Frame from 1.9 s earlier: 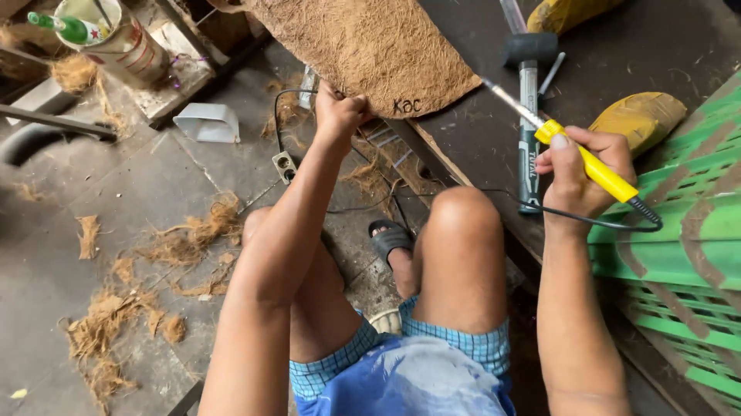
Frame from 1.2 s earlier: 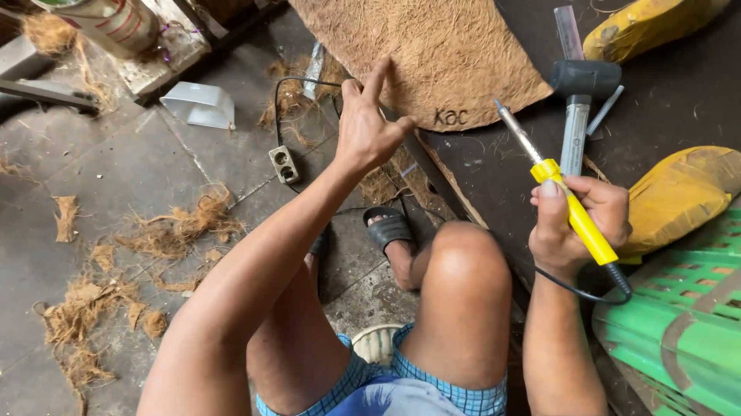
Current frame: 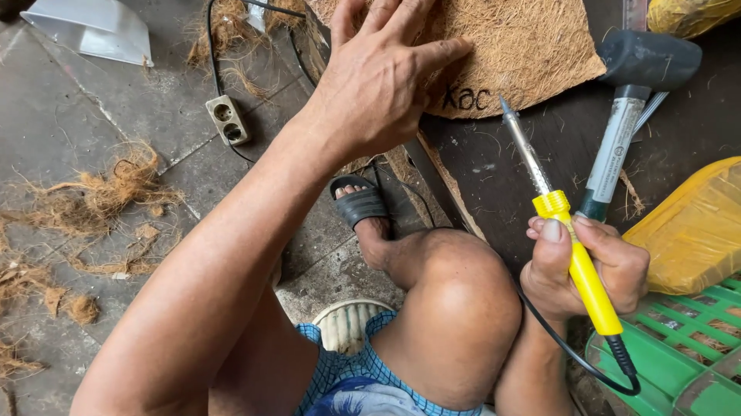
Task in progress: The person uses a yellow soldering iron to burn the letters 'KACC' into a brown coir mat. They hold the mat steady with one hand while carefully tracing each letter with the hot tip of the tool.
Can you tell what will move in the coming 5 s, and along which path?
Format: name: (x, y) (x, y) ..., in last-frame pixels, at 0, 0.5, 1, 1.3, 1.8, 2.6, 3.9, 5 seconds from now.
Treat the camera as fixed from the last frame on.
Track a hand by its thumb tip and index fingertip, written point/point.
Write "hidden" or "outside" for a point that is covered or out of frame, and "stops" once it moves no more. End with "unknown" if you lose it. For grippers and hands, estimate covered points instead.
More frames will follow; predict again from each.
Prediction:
yellow soldering iron: (564, 229) (561, 226) (558, 224) (558, 223) (554, 222) (551, 224) (544, 224) (543, 226)
left hand: (442, 76)/(471, 45) (439, 80)/(467, 47) (434, 86)/(464, 46) (428, 90)/(463, 45) (423, 96)/(462, 49) stops
right hand: (564, 222)/(586, 232) (565, 220)/(585, 228) (561, 214)/(582, 227) (556, 214)/(581, 225) (553, 212)/(575, 223) (548, 212)/(566, 222) (538, 212)/(554, 224) (539, 213)/(553, 224)

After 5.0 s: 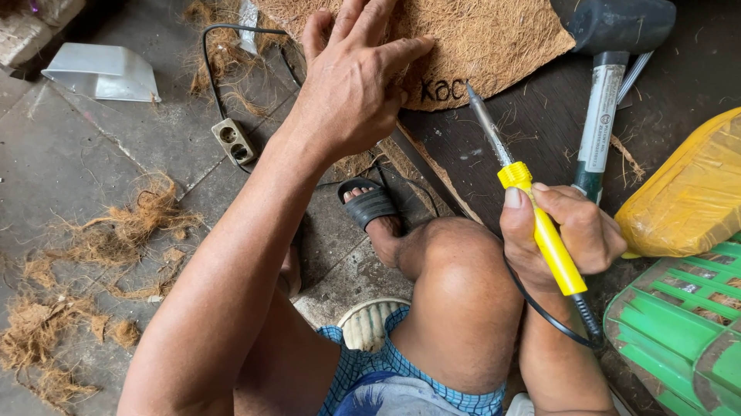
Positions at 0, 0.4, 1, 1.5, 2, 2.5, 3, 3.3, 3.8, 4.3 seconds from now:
yellow soldering iron: (529, 202) (532, 203) (538, 204) (539, 205) (542, 206) (546, 205) (553, 204) (563, 202) (567, 197) (569, 197)
right hand: (522, 190)/(539, 199) (524, 191)/(544, 199) (529, 193)/(552, 200) (532, 192)/(555, 200) (533, 193)/(556, 201) (536, 193)/(560, 198) (542, 190)/(565, 199) (546, 190)/(573, 192) (552, 188)/(577, 187) (554, 187)/(578, 185)

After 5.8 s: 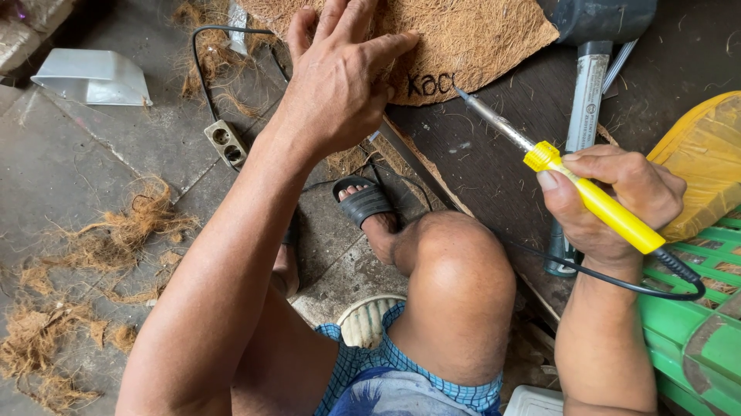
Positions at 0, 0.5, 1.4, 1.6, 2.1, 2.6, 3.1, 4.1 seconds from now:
yellow soldering iron: (570, 179) (610, 170) (629, 155) (607, 169) (541, 184) (525, 181) (520, 181) (532, 171)
brown coir mat: (432, 30) (432, 26) (393, 17) (397, 23) (401, 33) (409, 37) (410, 37) (411, 44)
left hand: (384, 91)/(418, 40) (379, 89)/(414, 31) (372, 69)/(258, 27) (354, 64)/outside (332, 41)/(309, 24) (332, 40)/(312, 7) (332, 38)/(314, 13) (332, 39)/(317, 23)
right hand: (548, 167)/(575, 165) (583, 157)/(591, 157) (616, 159)/(649, 140) (598, 163)/(618, 149) (524, 179)/(552, 168) (509, 178)/(539, 165) (505, 179)/(534, 163) (507, 165)/(538, 153)

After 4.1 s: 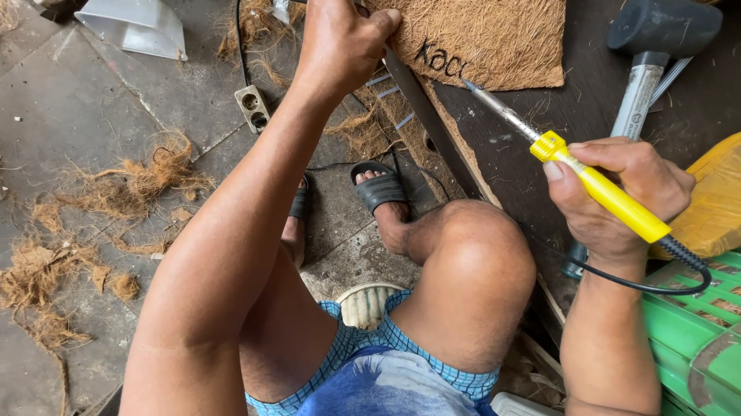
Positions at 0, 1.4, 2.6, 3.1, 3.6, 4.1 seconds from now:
yellow soldering iron: (575, 168) (588, 155) (706, 182) outside (442, 205) (223, 204)
brown coir mat: (477, 25) (476, 27) (484, 6) outside outside outside
left hand: (394, 12)/outside (393, 12)/outside (390, 6)/outside (393, 0)/outside (451, 279)/(451, 198) (273, 253)/(282, 196)
right hand: (552, 158)/(583, 150) (562, 141)/(593, 138) (692, 184)/(737, 181) (718, 238)/outside (426, 247)/(442, 236) (275, 228)/(253, 214)

